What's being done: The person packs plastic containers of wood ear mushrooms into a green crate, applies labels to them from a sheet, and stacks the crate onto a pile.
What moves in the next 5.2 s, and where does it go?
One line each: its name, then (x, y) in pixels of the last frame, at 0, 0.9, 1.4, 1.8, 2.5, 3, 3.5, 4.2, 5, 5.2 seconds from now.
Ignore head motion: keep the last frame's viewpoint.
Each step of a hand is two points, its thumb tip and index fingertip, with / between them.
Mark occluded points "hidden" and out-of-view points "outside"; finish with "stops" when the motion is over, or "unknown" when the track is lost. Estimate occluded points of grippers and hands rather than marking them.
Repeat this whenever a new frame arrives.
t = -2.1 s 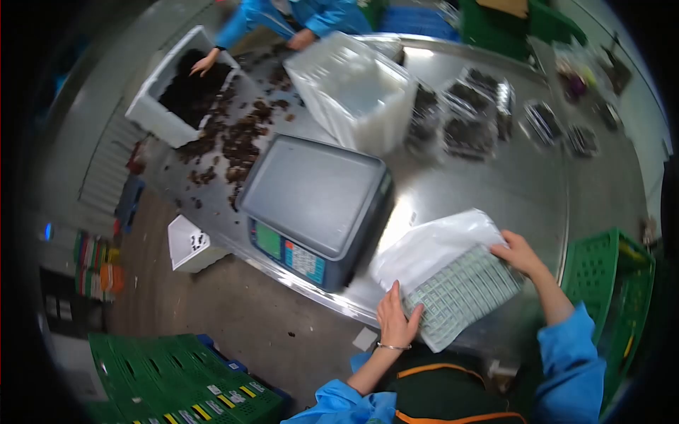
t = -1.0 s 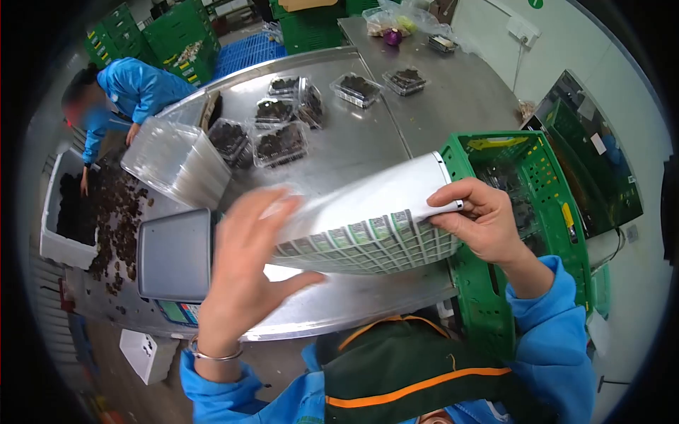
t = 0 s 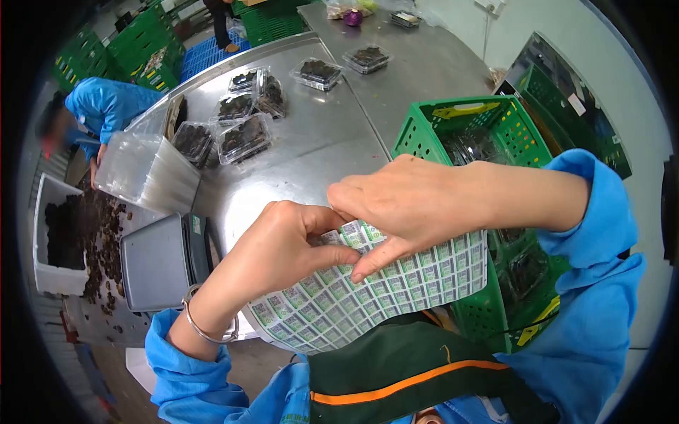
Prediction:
sheets of green and white labels: (366, 284) (317, 285) (308, 277) (324, 279) (446, 281) (384, 241) (362, 246) (315, 256) stops
left hand: (350, 259)/(343, 231) (272, 272)/(268, 262) (267, 268)/(267, 258) (275, 246)/(277, 236) (456, 237)/(458, 219) (370, 191)/(362, 182) (337, 184)/(329, 191) (251, 222)/(247, 215) (233, 228)/(229, 223) (235, 168)/(227, 155)
right hand: (366, 268)/(362, 207) (448, 152)/(457, 154) (490, 222)/(490, 213) (507, 298)/(508, 287) (537, 225)/(531, 189) (450, 223)/(436, 196) (397, 191)/(390, 180) (537, 208)/(540, 206) (494, 134)/(498, 123) (462, 64)/(467, 56)

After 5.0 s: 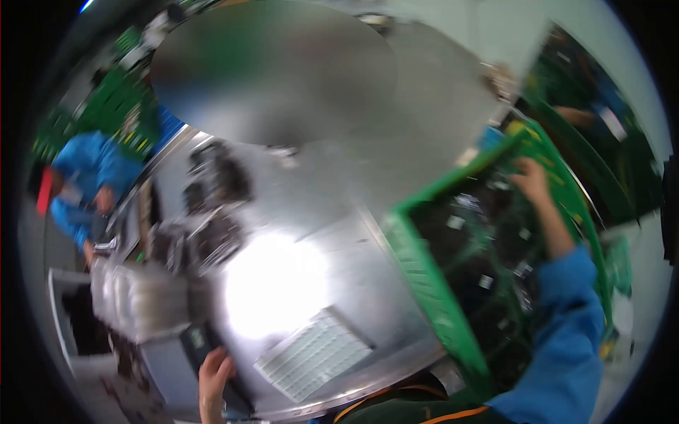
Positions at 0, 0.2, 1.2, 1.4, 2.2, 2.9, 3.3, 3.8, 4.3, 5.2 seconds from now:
clear plastic box of mushrooms: (217, 240) (217, 240) (285, 256) (478, 261) hidden hidden hidden (514, 197) stops
clear plastic box of mushrooms: hidden hidden (213, 264) (249, 287) (249, 287) (249, 287) (249, 287) (249, 287) (278, 291) (343, 295)
clear plastic box of mushrooms: (231, 178) (231, 178) (231, 178) (231, 178) (281, 124) (245, 160) (421, 167) (456, 228) (461, 238) hidden
clear plastic box of mushrooms: (280, 133) (280, 133) (280, 133) (280, 133) (272, 139) (259, 148) (502, 189) (498, 294) stops
clear plastic box of mushrooms: (336, 94) (336, 94) (336, 94) (336, 94) (336, 94) (274, 129) (556, 198) (555, 322) (541, 260) hidden
left hand: (227, 359)/(222, 349) (210, 291)/(198, 276) (228, 275)/(207, 249) (221, 193)/(192, 191) (251, 131)/(246, 142) (229, 170)/(238, 167) (345, 187)/(372, 175) (473, 232)/(460, 208) (463, 238)/(463, 206) (188, 233)/(161, 225)
right hand: (510, 176)/(514, 158) (465, 119)/(468, 93) (268, 243)/(280, 226) (514, 220)/(506, 192) (337, 89)/(357, 95) (272, 122)/(273, 126) (573, 187)/(555, 203) (565, 324)/(558, 312) (559, 265)/(554, 263) (326, 282)/(356, 245)

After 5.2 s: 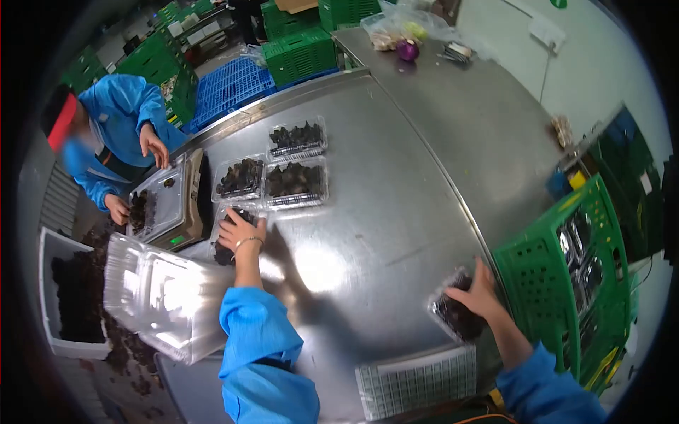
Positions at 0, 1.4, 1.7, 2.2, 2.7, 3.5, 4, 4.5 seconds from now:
clear plastic box of mushrooms: (460, 307) (475, 297) (611, 348) (607, 338) (602, 340) hidden hidden (600, 341)
clear plastic box of mushrooms: (233, 235) (406, 328) (606, 322) (605, 309) (597, 306) stops
clear plastic box of mushrooms: (295, 182) (418, 311) (582, 337) (565, 357) stops
clear plastic box of mushrooms: (240, 178) (240, 178) (240, 178) (240, 178) (240, 178) (322, 243) (611, 352) (566, 377)
left hand: (266, 224)/(228, 207) (401, 349)/(411, 316) (622, 316)/(613, 317) (615, 301)/(612, 285) (611, 291)/(620, 277) (301, 250)/(290, 261) (519, 390)/(525, 361) (363, 395)/(348, 382)
right hand: (451, 294)/(478, 260) (531, 325)/(521, 290) (619, 353)/(612, 345) (617, 347)/(615, 345) (603, 346)/(614, 338) (588, 329)/(590, 312) (630, 349)/(625, 334) (604, 336)/(610, 332)

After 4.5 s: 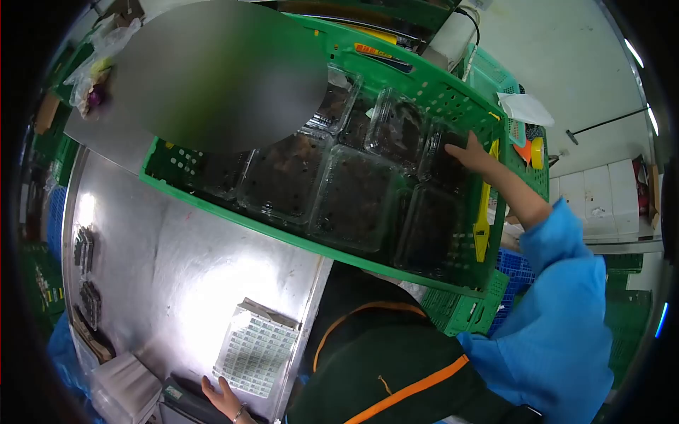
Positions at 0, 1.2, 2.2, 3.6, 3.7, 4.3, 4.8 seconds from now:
sheets of green and white labels: (256, 350) (251, 359) (276, 378) (265, 369) (256, 367) (252, 353) (248, 364)
left hand: (218, 378)/(202, 375) (217, 401)/(201, 392) outside/(190, 416) (233, 422)/(202, 392) (223, 420)/(175, 395) (188, 408)/(170, 389) (198, 401)/(185, 384)
right hand: (446, 147)/(462, 133) (207, 405)/(194, 401) (252, 125)/(258, 120) (202, 396)/(179, 379) (197, 388)/(183, 375) (195, 379)/(197, 364) (195, 395)/(191, 386)

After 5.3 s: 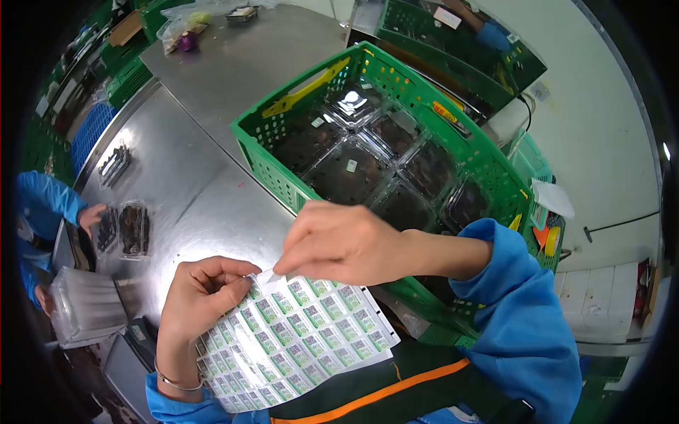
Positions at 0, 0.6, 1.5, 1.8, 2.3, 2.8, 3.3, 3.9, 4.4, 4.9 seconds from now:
sheets of green and white labels: (292, 339) (235, 324) (267, 309) (298, 295) (247, 315) (247, 335) stops
clear plastic box of mushrooms: (114, 165) (114, 165) (114, 165) (114, 165) (114, 165) (114, 165) (114, 165) (114, 165) (114, 165) (134, 215)
clear plastic box of mushrooms: (106, 229) (106, 229) (106, 229) (106, 229) (106, 229) (106, 229) (105, 245) (100, 245) (77, 226) (133, 224)
clear plastic box of mushrooms: (134, 230) (134, 230) (134, 230) (134, 230) (134, 230) (134, 230) (139, 224) (147, 195) (122, 176) (141, 209)
left hand: (245, 285)/(252, 272) (192, 276)/(192, 270) (238, 252)/(231, 244) (295, 243)/(279, 220) (210, 270)/(203, 256) (143, 287)/(124, 277) (98, 242)/(89, 239) (109, 243)/(97, 253) (68, 230)/(69, 235) (125, 239)/(131, 238)
right hand: (303, 274)/(284, 265) (452, 214)/(453, 207) (447, 154)/(440, 140) (362, 189)/(350, 173) (378, 121)/(377, 117) (381, 94)/(385, 86) (149, 218)/(168, 205) (179, 176)/(182, 174) (139, 165)/(140, 166) (150, 212)/(155, 204)

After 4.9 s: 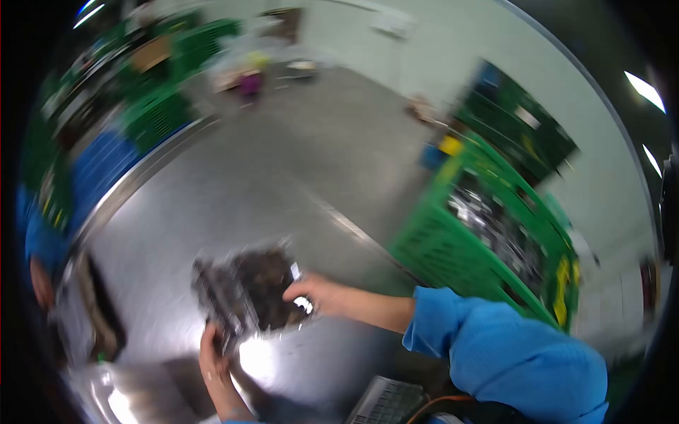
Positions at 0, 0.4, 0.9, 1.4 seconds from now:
clear plastic box of mushrooms: (244, 295) (542, 203) (544, 202) (546, 193)
clear plastic box of mushrooms: (221, 302) (523, 182) (496, 179) (531, 180)
clear plastic box of mushrooms: (271, 288) (571, 213) (574, 220) (561, 217)
left hand: (211, 322)/(218, 321) (523, 208)/(506, 198) (497, 168)/(487, 162) (544, 221)/(551, 205)
right hand: (289, 293)/(280, 280) (558, 231)/(541, 212) (566, 228)/(555, 227) (565, 236)/(559, 235)

